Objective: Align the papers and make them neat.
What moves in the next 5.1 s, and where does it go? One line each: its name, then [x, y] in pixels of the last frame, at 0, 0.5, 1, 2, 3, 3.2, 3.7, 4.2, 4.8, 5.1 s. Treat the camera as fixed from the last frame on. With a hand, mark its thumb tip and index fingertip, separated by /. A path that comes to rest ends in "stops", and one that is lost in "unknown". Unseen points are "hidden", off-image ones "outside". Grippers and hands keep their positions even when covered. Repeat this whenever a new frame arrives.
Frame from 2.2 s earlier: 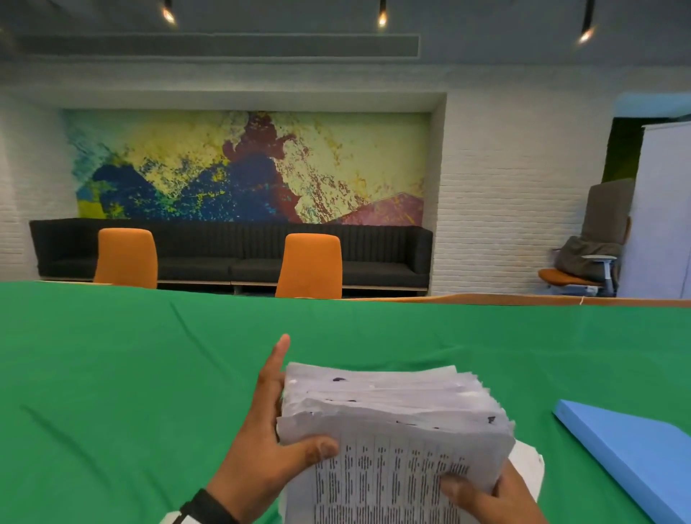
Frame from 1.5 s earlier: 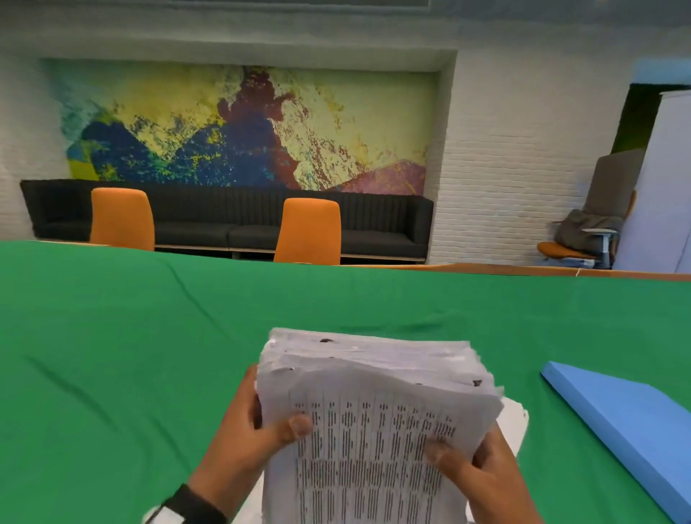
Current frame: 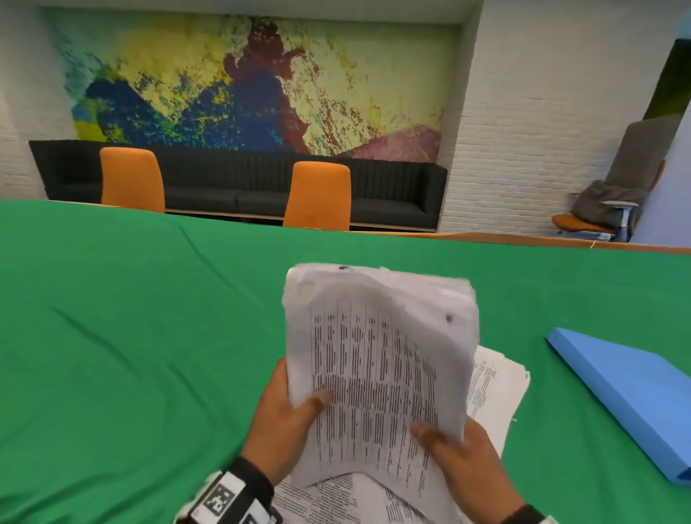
thick stack of printed papers: [378, 384] [448, 424] [551, 463] [544, 459] [450, 427] [398, 411] [381, 395] [360, 364] [367, 393] [372, 390]
small bundle of printed sheets: [497, 389] [497, 389] [497, 389] [431, 374] [306, 415] [276, 389] [280, 341] hidden hidden hidden
left hand: [334, 389]/[318, 360] [356, 422]/[348, 401] [367, 440]/[351, 426] [398, 366]/[390, 362] [292, 426]/[293, 400] [297, 422]/[299, 390] [323, 429]/[328, 374] [310, 374]/[309, 352] [319, 393]/[283, 332] [325, 386]/[265, 296]
right hand: [407, 428]/[411, 424] [476, 466]/[477, 443] [593, 502]/[592, 496] [569, 498]/[583, 486] [484, 488]/[471, 458] [422, 465]/[423, 439] [422, 454]/[411, 411] [426, 395]/[397, 390] [415, 409]/[429, 358] [436, 389]/[492, 298]

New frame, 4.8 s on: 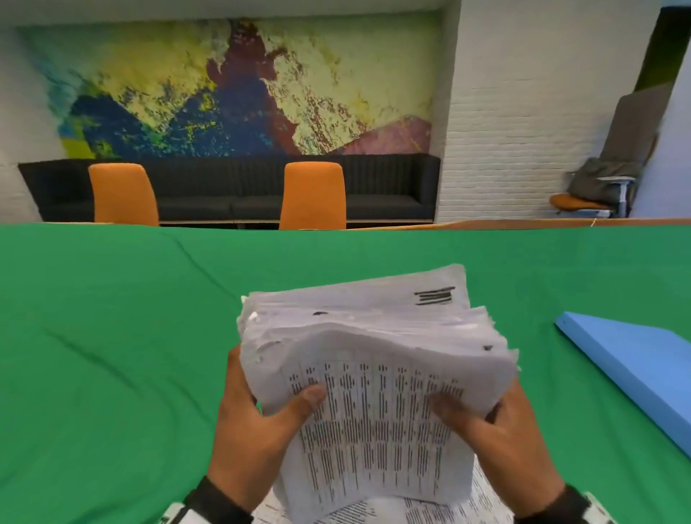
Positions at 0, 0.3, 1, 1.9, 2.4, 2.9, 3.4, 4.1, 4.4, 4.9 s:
thick stack of printed papers: [376, 400] [381, 397] [388, 405] [577, 414] [564, 462] [561, 464] [556, 463] [548, 458] [549, 459] [575, 449]
single printed sheet: [332, 495] [332, 495] [332, 495] [332, 495] outside [290, 306] [401, 360] [437, 341] [438, 350] [438, 350]
printed sheets with black handwriting: [442, 409] [442, 409] [442, 409] [442, 409] [442, 409] [442, 409] [442, 409] [442, 409] [447, 390] [393, 418]
left hand: [325, 405]/[285, 343] [331, 397]/[261, 308] [342, 396]/[299, 344] [327, 516]/outside outside [188, 294]/[206, 279] [350, 372]/[353, 372] [413, 348]/[386, 360] [398, 391]/[386, 376] [347, 373]/[333, 361]
right hand: [428, 413]/[437, 357] [448, 392]/[500, 291] [421, 434]/[421, 381] outside/[687, 314] [600, 475]/[584, 443] [598, 477]/[587, 453] [599, 476]/[587, 455] [596, 477]/[588, 464] [595, 479]/[588, 457] [613, 475]/[603, 447]

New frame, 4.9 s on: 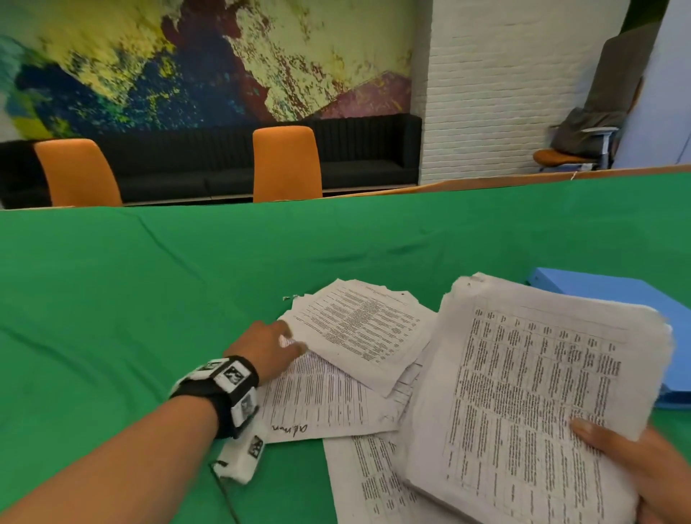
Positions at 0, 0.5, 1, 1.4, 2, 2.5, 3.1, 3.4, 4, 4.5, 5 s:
thick stack of printed papers: [534, 405] [530, 406] [526, 406] [523, 411] [524, 410] [501, 416] [500, 351] [358, 364] [330, 346] [344, 350] [331, 369]
printed sheets with black handwriting: [318, 398] [327, 379] [312, 382] [232, 318] [290, 347] [348, 332] [266, 355] [102, 350] hidden hidden hidden
left hand: [308, 346]/[296, 334] [321, 374]/[285, 370] [270, 380]/[254, 358] [183, 322]/[187, 324] [272, 334]/[278, 351] [322, 323]/[320, 326] [272, 360]/[275, 324] [268, 341]/[292, 326] [270, 347]/[255, 305] [294, 380]/[272, 355] [279, 377]/[248, 313]

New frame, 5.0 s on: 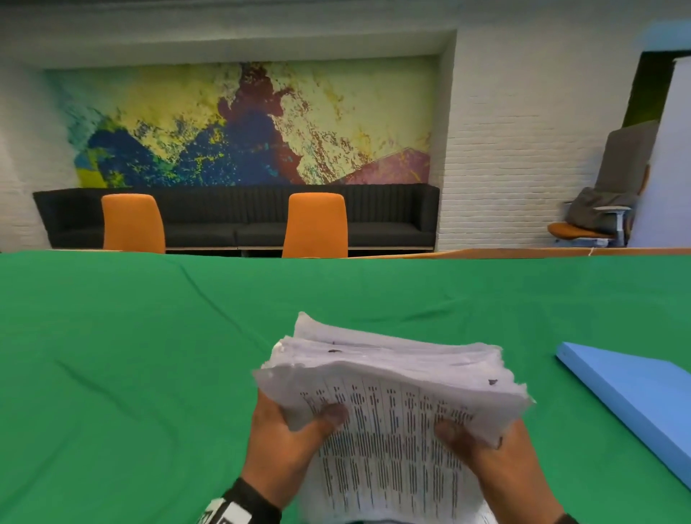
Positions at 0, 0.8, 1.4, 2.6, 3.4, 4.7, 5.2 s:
thick stack of printed papers: [391, 427] [379, 415] [400, 416] [406, 430] [394, 418] [393, 407] [397, 405]
single printed sheet: hidden hidden hidden hidden hidden [291, 213] [334, 296]
left hand: [354, 429]/[315, 368] [368, 437]/[308, 374] [353, 438]/[332, 369] [339, 404]/[311, 335] [362, 412]/[322, 363] [195, 132]/[200, 143] unknown
right hand: [431, 447]/[441, 376] [409, 446]/[430, 407] [450, 437]/[445, 425] [461, 441]/[453, 383] [436, 413]/[442, 384] [437, 428]/[437, 401] [433, 405]/[435, 404]

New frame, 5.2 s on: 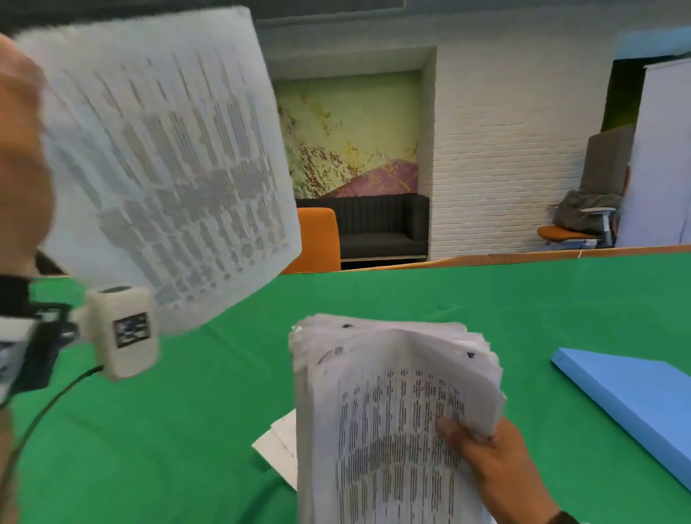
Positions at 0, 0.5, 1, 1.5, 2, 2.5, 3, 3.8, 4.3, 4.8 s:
thick stack of printed papers: [394, 427] [477, 372] [405, 429] [407, 448] [429, 509] [409, 450] [412, 439] [524, 507] [517, 503] [497, 485]
single printed sheet: [323, 318] [386, 429] [400, 435] [411, 450] hidden hidden hidden hidden hidden hidden
printed sheets marked red HR: [279, 446] [279, 446] [279, 446] [279, 446] [279, 446] [279, 446] [279, 446] [279, 446] [374, 439] [297, 392]
right hand: [430, 424]/[433, 423] [439, 408]/[444, 423] [444, 403]/[425, 423] [449, 417]/[461, 438] [472, 459]/[457, 466] [465, 412]/[449, 380] [462, 449]/[456, 413] [564, 499]/[548, 479] [560, 496]/[543, 474] [539, 473]/[518, 445]

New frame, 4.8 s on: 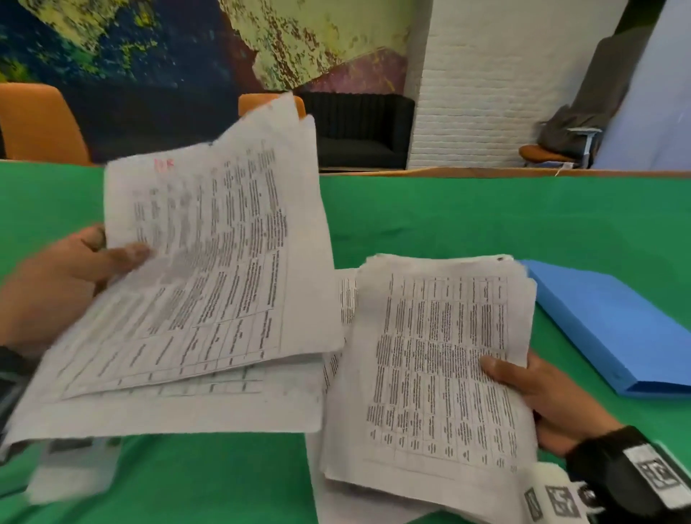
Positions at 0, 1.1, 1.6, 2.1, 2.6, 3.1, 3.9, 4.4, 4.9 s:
thick stack of printed papers: [437, 378] [515, 400] [490, 371] [465, 344] [389, 405] [414, 388] [417, 362] [339, 368] [331, 375]
printed sheets marked red HR: [205, 281] [513, 396] hidden hidden hidden hidden hidden hidden hidden
single printed sheet: [351, 502] [351, 502] [356, 391] [340, 280] [384, 400] [414, 388] [417, 361] hidden hidden
printed sheets marked circled 1: [345, 297] [345, 297] [345, 297] [345, 297] [345, 297] [339, 295] [205, 233] [298, 368] [303, 376]
left hand: [130, 268]/[130, 256] [308, 365]/[291, 347] [323, 367]/[313, 298] [242, 259]/[239, 208] [338, 371]/[341, 349] [305, 295]/[274, 290] [183, 252]/[186, 237] [271, 368]/[250, 336] [271, 359]/[270, 344]
right hand: [480, 368]/[464, 343] [554, 406]/[547, 386] unknown

